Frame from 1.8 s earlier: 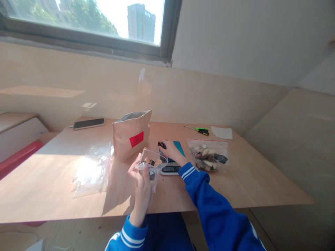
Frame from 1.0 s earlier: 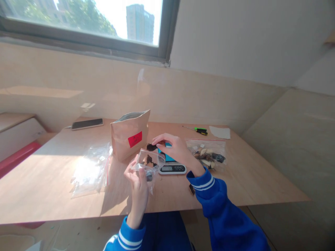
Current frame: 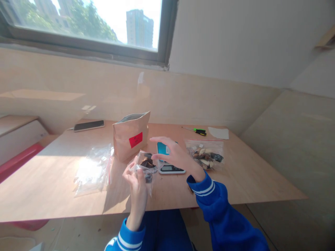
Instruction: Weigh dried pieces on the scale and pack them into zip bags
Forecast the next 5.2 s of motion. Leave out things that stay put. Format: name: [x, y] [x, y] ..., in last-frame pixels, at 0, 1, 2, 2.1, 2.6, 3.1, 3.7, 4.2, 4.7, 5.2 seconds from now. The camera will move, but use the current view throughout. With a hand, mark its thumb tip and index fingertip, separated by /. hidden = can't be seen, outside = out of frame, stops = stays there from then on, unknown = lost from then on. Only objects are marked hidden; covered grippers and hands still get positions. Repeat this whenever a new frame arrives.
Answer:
clear zip bag with dried pieces: [147, 169] [158, 179] [155, 187] [155, 188] [151, 191] [147, 194] [151, 194] [153, 196] stops
left hand: [139, 167]/[132, 164] [139, 176]/[129, 165] [132, 179]/[136, 177] [133, 179]/[137, 176] [130, 179]/[134, 179] [120, 182]/[125, 181] [128, 181]/[133, 182] [128, 182]/[134, 183] [134, 181]/[134, 181] [137, 182]/[135, 182]
right hand: [153, 155]/[150, 141] [178, 171]/[176, 173] [177, 177]/[174, 174] [178, 177]/[175, 174] [175, 181]/[170, 178] [168, 181]/[165, 180] [177, 177]/[172, 177] [179, 178]/[175, 179] [179, 179]/[172, 181] [182, 179]/[176, 180]

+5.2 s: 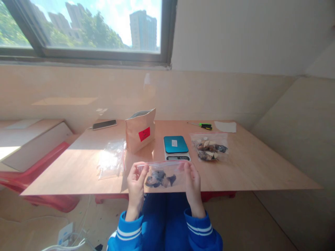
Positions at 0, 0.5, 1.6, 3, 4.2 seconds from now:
left hand: [146, 166]/[145, 166] [145, 166]/[143, 167] [149, 167]/[147, 169] [153, 168]/[151, 169] [146, 170]/[146, 172]
right hand: [185, 163]/[180, 166] [177, 166]/[175, 167] [175, 168]/[174, 165] [172, 170]/[170, 169] [170, 170]/[170, 171]

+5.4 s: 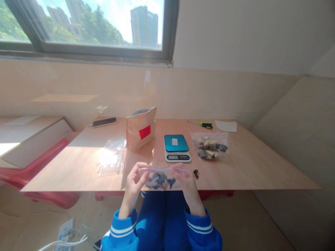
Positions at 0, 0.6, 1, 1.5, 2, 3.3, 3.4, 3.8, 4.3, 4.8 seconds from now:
clear zip bag with dried pieces: [161, 179] [160, 180] [160, 179] [159, 177] [164, 181] [154, 182] [156, 182] [212, 150] stops
left hand: [149, 170]/[148, 169] [152, 170]/[151, 171] [151, 169]/[149, 170] [157, 172]/[156, 172] [162, 174]/[161, 175] [138, 169]/[143, 174] [139, 167]/[144, 170] [149, 166]/[156, 164] [141, 166]/[147, 168] [137, 166]/[143, 168]
right hand: [170, 169]/[170, 171] [168, 171]/[166, 168] [168, 169]/[167, 165] [164, 170]/[164, 171] [169, 169]/[167, 175] [167, 174]/[166, 167] [169, 175]/[170, 167] [217, 140]/[221, 138] [212, 152]/[217, 145] [207, 146]/[206, 141]

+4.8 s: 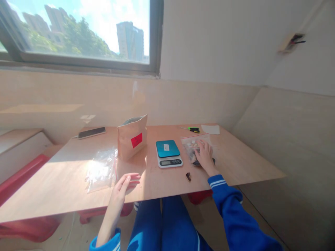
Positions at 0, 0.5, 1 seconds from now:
clear zip bag with dried pieces: [200, 155] [204, 161] [204, 161]
small dark brown dried piece: [188, 176] [187, 170] [171, 148]
left hand: [132, 174]/[137, 176] [127, 174]/[132, 176] [122, 156]/[117, 147]
right hand: [196, 149]/[195, 144] [185, 171]/[181, 169] [172, 156]/[170, 148]

